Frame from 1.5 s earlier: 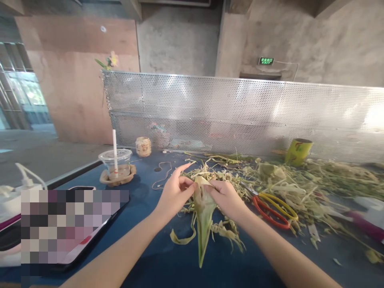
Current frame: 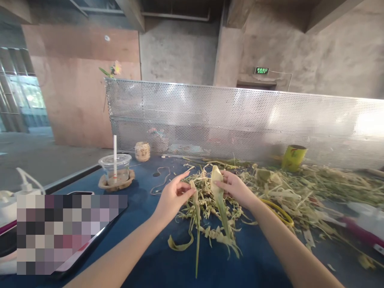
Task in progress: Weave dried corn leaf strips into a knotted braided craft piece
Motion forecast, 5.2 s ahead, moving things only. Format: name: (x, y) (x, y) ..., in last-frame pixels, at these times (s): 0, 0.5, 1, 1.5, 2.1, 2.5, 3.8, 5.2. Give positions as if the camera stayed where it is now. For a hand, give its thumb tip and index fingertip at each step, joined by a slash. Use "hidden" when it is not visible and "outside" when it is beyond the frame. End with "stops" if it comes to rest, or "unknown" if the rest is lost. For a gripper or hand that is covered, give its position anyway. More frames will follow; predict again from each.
green corn husk leaf: (218, 194) (212, 211) (212, 211) (212, 211) (212, 211) (212, 211) (196, 204) (197, 211)
narrow corn husk strip: (197, 218) (199, 221) (201, 216) (200, 193) (235, 168) hidden hidden hidden
left hand: (196, 188)/(191, 171) (199, 193)/(194, 175) (198, 196)/(193, 174) (189, 188)/(183, 170) (173, 174)/(164, 163) (191, 183)/(183, 167) (196, 188)/(187, 170) (196, 192)/(186, 168)
right hand: (213, 182)/(213, 178) (200, 200)/(204, 206) (202, 194)/(209, 203) (209, 187)/(211, 199) (235, 166)/(236, 178) (202, 191)/(202, 195) (201, 183)/(202, 185) (204, 191)/(202, 199)

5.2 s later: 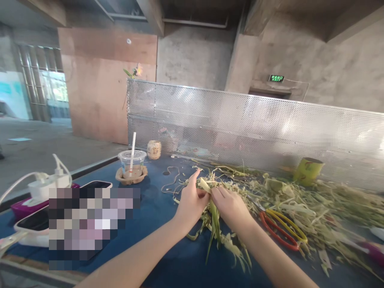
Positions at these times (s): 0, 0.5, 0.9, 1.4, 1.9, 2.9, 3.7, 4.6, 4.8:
green corn husk leaf: (214, 212) (214, 209) (216, 207) (215, 205) (215, 202) (217, 208) (215, 210) (215, 214) (217, 213)
left hand: (209, 194)/(200, 169) (210, 192)/(201, 168) (210, 187)/(198, 162) (216, 192)/(200, 169) (203, 187)/(190, 167) (220, 193)/(210, 173) (214, 198)/(205, 172) (204, 184)/(191, 167) (211, 192)/(200, 176)
right hand: (217, 193)/(214, 201) (216, 191)/(217, 201) (219, 189)/(221, 198) (217, 186)/(224, 198) (220, 190)/(226, 200) (219, 191)/(225, 204) (218, 200)/(226, 208) unknown

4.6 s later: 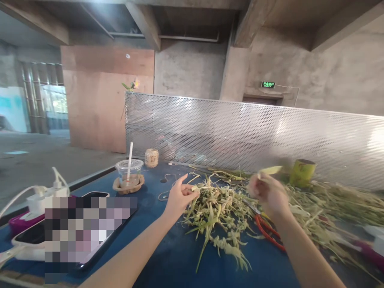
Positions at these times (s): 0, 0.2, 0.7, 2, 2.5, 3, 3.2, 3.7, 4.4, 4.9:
green corn husk leaf: (210, 220) (212, 218) (210, 225) (212, 224) (209, 228) (210, 217) (209, 223) (210, 222) (208, 225) (212, 224)
left hand: (198, 190)/(186, 174) (205, 197)/(196, 182) (212, 210)/(205, 182) (217, 217)/(208, 187) (218, 215)/(209, 185) (211, 195)/(204, 178) (212, 197)/(210, 183) (210, 204)/(210, 177) (212, 201)/(195, 174) (214, 206)/(201, 176)

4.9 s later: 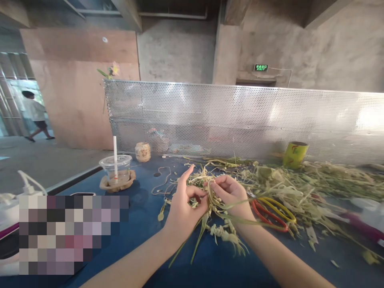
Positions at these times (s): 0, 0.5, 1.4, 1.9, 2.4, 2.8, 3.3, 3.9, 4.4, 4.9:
green corn husk leaf: (207, 214) (212, 215) (225, 208) (227, 209) (220, 212) (213, 216) (219, 211) (215, 215) stops
left hand: (207, 197)/(192, 167) (211, 202)/(195, 169) (210, 208)/(205, 179) (216, 212)/(204, 177) (200, 188)/(185, 164) (208, 196)/(191, 167) (215, 203)/(198, 173) (217, 203)/(202, 178) (219, 206)/(205, 178) (217, 209)/(209, 182)
right hand: (210, 183)/(214, 185) (211, 182)/(212, 183) (215, 180)/(218, 183) (217, 176)/(218, 180) (216, 180)/(217, 183) (212, 181)/(217, 186) (214, 179)/(218, 181) (212, 181)/(216, 174) (216, 177)/(221, 174) (217, 179)/(222, 176)

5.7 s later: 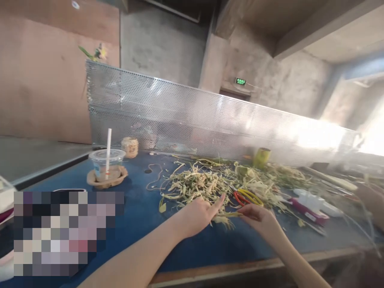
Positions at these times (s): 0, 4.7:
green corn husk leaf: (227, 214) (217, 234)
red and yellow scissors: (245, 198) (196, 195)
right hand: (238, 216)/(238, 213) (192, 194)/(195, 208)

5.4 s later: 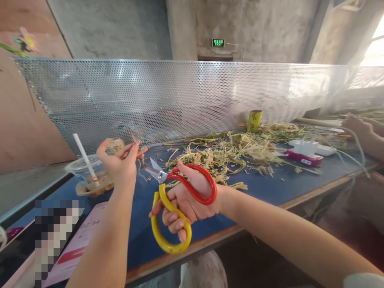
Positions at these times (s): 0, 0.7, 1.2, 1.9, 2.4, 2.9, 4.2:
red and yellow scissors: (177, 196) (180, 187) (185, 183) (203, 169) (215, 170) (220, 180) (208, 186)
thin twine string: (141, 160) (149, 157) (149, 157) (174, 183) (172, 190) (159, 157) (168, 173)
left hand: (139, 146)/(113, 139) (149, 145)/(122, 133) (149, 144)/(123, 133) (174, 168)/(167, 148) (178, 176)/(170, 150) (166, 152)/(155, 137) (172, 160)/(174, 146)
right hand: (179, 162)/(152, 214) (185, 157)/(163, 189) (192, 155)/(178, 185) (204, 142)/(197, 167) (215, 143)/(206, 172) (208, 186)/(220, 191) (201, 200)/(209, 195)

